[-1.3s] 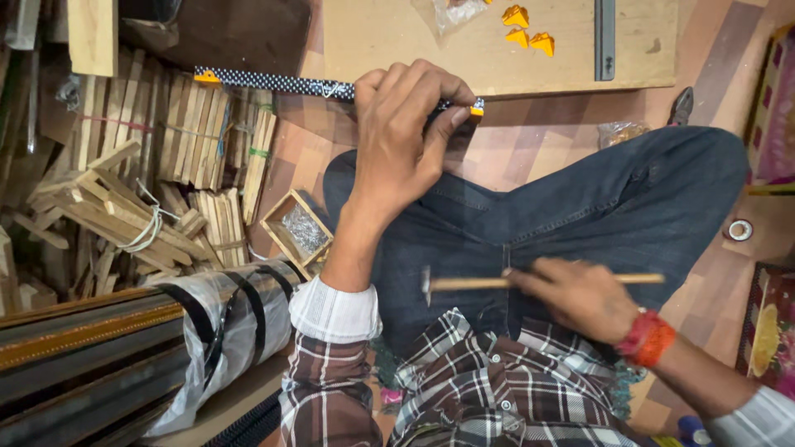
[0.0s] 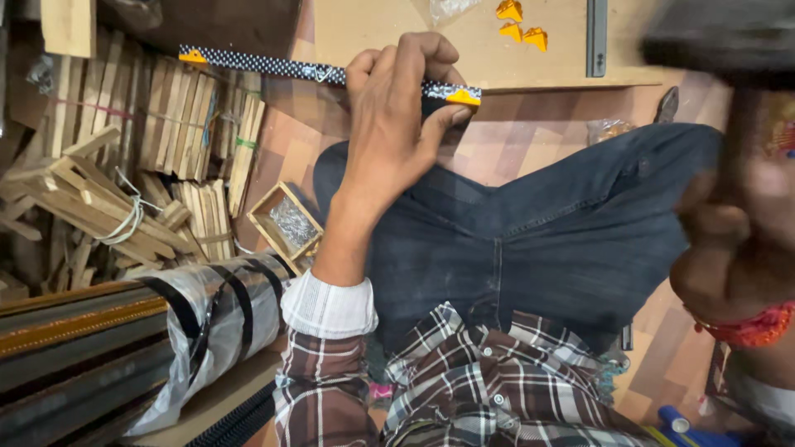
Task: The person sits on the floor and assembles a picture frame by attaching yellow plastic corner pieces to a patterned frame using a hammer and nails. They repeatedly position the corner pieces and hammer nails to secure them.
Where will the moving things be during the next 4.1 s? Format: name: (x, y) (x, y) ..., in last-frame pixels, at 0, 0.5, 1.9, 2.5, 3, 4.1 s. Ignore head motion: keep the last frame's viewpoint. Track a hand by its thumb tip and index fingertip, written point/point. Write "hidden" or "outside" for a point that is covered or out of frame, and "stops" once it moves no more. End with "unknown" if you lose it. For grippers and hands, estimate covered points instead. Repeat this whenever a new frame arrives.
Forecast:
polka-dot picture frame: (329, 77) (329, 72) (446, 93) (515, 125) (500, 124) (500, 128)
wooden-handled hammer: (740, 118) (576, 104) (611, 110) (327, 57) stops
left hand: (461, 109)/(443, 53) (463, 102)/(443, 44) (380, 75)/(347, 55) (350, 103)/(351, 101) (308, 216)/(305, 210) (339, 117)/(339, 108)
right hand: (644, 187)/(614, 143) (661, 175)/(624, 128) (592, 205)/(614, 160) (348, 120)/(359, 99) (350, 115)/(360, 103) (354, 117)/(365, 103)

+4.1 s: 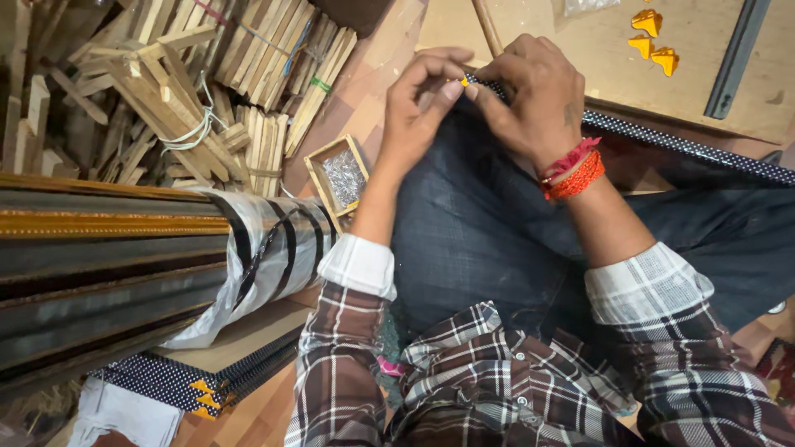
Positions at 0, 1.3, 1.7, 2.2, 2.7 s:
polka-dot picture frame: (627, 147) (614, 139) stops
wooden-handled hammer: (487, 27) (524, 119) (520, 117) (569, 105) (526, 113)
left hand: (455, 88)/(457, 78) (465, 81)/(449, 46) (480, 89)/(475, 69) stops
right hand: (469, 92)/(485, 80) (594, 194)/(583, 149) (592, 206)/(569, 161) (606, 201)/(599, 156) (588, 205)/(568, 162)

